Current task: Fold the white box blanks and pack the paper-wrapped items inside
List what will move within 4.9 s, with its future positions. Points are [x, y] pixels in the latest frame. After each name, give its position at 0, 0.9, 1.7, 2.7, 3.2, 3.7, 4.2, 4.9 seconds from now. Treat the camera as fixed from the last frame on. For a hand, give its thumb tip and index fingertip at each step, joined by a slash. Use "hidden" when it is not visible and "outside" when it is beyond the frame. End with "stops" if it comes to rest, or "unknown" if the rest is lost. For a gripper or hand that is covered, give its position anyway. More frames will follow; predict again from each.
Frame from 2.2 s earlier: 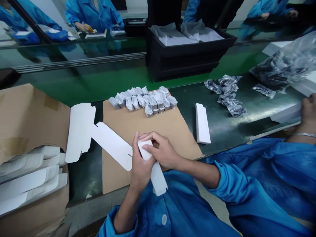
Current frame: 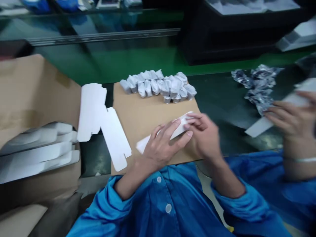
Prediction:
white cardboard box: [165, 134] [225, 123] stops
white cardboard box: [116, 138] [160, 151] [161, 109] [154, 158] [155, 163] [147, 149] [142, 140] [139, 139]
paper-wrapped item: hidden [167, 97] [167, 97] [167, 97] [167, 97] [167, 97] [174, 114] [141, 113]
left hand: [171, 141]/[179, 133] [129, 152]/[126, 138] [134, 154]/[112, 122] [161, 150]/[143, 128] [161, 155]/[151, 128] unknown
right hand: [188, 124]/[190, 115] [164, 154]/[156, 147] [166, 133]/[171, 113] [153, 141]/[154, 135] [157, 154]/[151, 147] [183, 88]/[172, 83] [175, 112]/[173, 113] [180, 96]/[179, 98]

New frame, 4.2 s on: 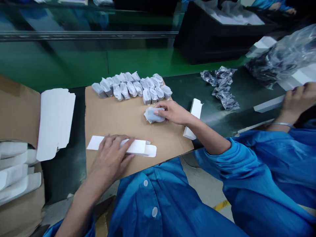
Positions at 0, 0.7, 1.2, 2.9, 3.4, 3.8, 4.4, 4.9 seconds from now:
white cardboard box: [122, 145] [118, 146] [118, 149] [200, 112] [202, 119] stops
white cardboard box: hidden hidden hidden [52, 118] [123, 127] [134, 151] [130, 125] [129, 163]
paper-wrapped item: [154, 115] [119, 117] [109, 122] stops
paper-wrapped item: hidden [163, 91] [153, 117] hidden hidden hidden hidden hidden
left hand: [134, 154]/[136, 141] [131, 121]/[123, 107] [130, 151]/[130, 135] [71, 130]/[57, 119] [140, 172]/[137, 155] [109, 148]/[113, 141] [121, 166]/[82, 133] [138, 157]/[127, 141]
right hand: [153, 113]/[152, 114] [154, 97]/[154, 99] [158, 122]/[153, 112] [201, 88]/[200, 83] [128, 132]/[126, 130] [144, 157]/[136, 133] [144, 141]/[145, 119] [143, 128]/[136, 126]

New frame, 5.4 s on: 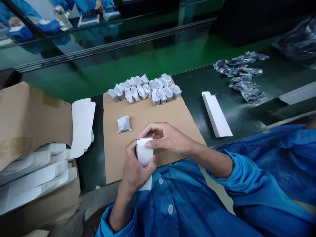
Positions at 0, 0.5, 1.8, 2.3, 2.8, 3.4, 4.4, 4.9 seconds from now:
white cardboard box: [145, 163] [143, 169] [127, 150] [129, 155] [130, 160] [125, 162] [127, 160] [132, 150]
paper-wrapped item: [124, 124] [124, 124] [157, 127] [169, 126] [167, 137] [147, 150] [151, 143] hidden
left hand: [153, 154]/[141, 139] [152, 159]/[135, 136] [134, 162]/[140, 149] [150, 160]/[154, 143] [145, 155]/[158, 147] [144, 158]/[154, 155] [145, 154]/[141, 143] [149, 142]/[146, 129]
right hand: [144, 147]/[141, 139] [144, 154]/[137, 150] [161, 125]/[155, 117] [175, 130]/[167, 123] [171, 145]/[165, 133] [156, 150]/[147, 141] [154, 148]/[149, 137] [152, 134]/[151, 117]

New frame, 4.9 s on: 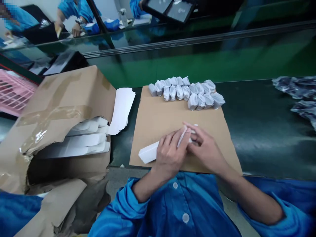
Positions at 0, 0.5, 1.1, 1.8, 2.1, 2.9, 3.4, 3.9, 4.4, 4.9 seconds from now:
white cardboard box: [165, 145] [269, 131] [273, 129] [273, 129] [273, 129] [273, 129] [273, 129] [273, 129] [273, 129] hidden
white cardboard box: hidden [120, 107] [188, 146] [188, 154] [180, 138] [182, 161] [181, 161] [174, 151] [176, 140] [172, 142]
left hand: [184, 144]/[186, 130] [122, 117]/[123, 117] [176, 161]/[160, 134] [158, 141]/[159, 141] [179, 152]/[158, 127] [183, 153]/[178, 141] [185, 155]/[170, 126] [174, 139]/[159, 126] [175, 146]/[169, 124] [179, 151]/[178, 135]
right hand: [189, 137]/[189, 119] [259, 111]/[260, 99] [188, 144]/[186, 142] [190, 157]/[181, 144] [188, 150]/[189, 131] [193, 129]/[189, 134] [184, 145]/[178, 142] [184, 154]/[183, 131] [187, 149]/[180, 134] [193, 105]/[188, 109]

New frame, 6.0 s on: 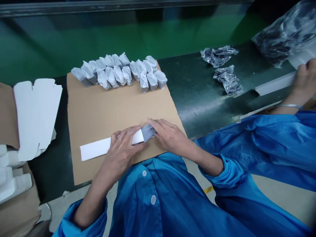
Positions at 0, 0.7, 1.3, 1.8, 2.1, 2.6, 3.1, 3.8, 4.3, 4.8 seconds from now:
white cardboard box: [115, 144] [158, 120] [197, 96] [197, 96] [197, 96] [197, 96] [197, 96] hidden hidden hidden
white cardboard box: hidden hidden [9, 124] [135, 149] [137, 141] [138, 141] [140, 135] [113, 164] [113, 169] [118, 168]
left hand: [137, 145]/[147, 144] [85, 127]/[58, 109] [42, 127]/[42, 122] [109, 154]/[111, 145] [108, 149]/[112, 137] [110, 145]/[111, 140] [102, 141]/[104, 135] [127, 151]/[113, 137] [131, 150]/[89, 128] [133, 153]/[110, 128]
right hand: [157, 134]/[144, 124] [174, 102]/[173, 90] [107, 151]/[101, 129] [144, 155]/[137, 145] [142, 147]/[130, 130] [144, 144]/[131, 130] [146, 134]/[138, 125] [119, 124]/[112, 121] [109, 142]/[111, 136] [123, 152]/[113, 150]

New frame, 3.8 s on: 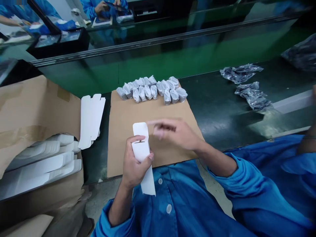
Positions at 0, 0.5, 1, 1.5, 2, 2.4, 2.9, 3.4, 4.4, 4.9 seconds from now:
white cardboard box: [144, 159] [147, 160] [148, 162] [141, 148] [135, 142] [135, 144] [135, 144] [132, 146] [219, 116] [219, 116]
white cardboard box: hidden hidden hidden hidden hidden hidden hidden hidden [89, 116] [157, 153]
paper-wrapped item: [167, 97] [167, 97] [167, 97] [164, 102] [167, 130] [173, 116] [170, 138] [159, 141] hidden hidden
left hand: [152, 152]/[142, 139] [155, 152]/[130, 129] [155, 156]/[141, 132] [129, 138]/[120, 123] [142, 147]/[139, 134] [148, 149]/[162, 148] [148, 149]/[158, 151] [146, 149]/[154, 148] [88, 128]/[89, 126] [130, 158]/[121, 136]
right hand: [152, 129]/[145, 126] [144, 140]/[145, 137] [150, 151]/[143, 149] [165, 101]/[162, 106] [168, 120]/[167, 113] [180, 116]/[179, 111] [172, 137]/[167, 129] [160, 148]/[157, 130] [182, 124]/[177, 118] [167, 163]/[163, 158]

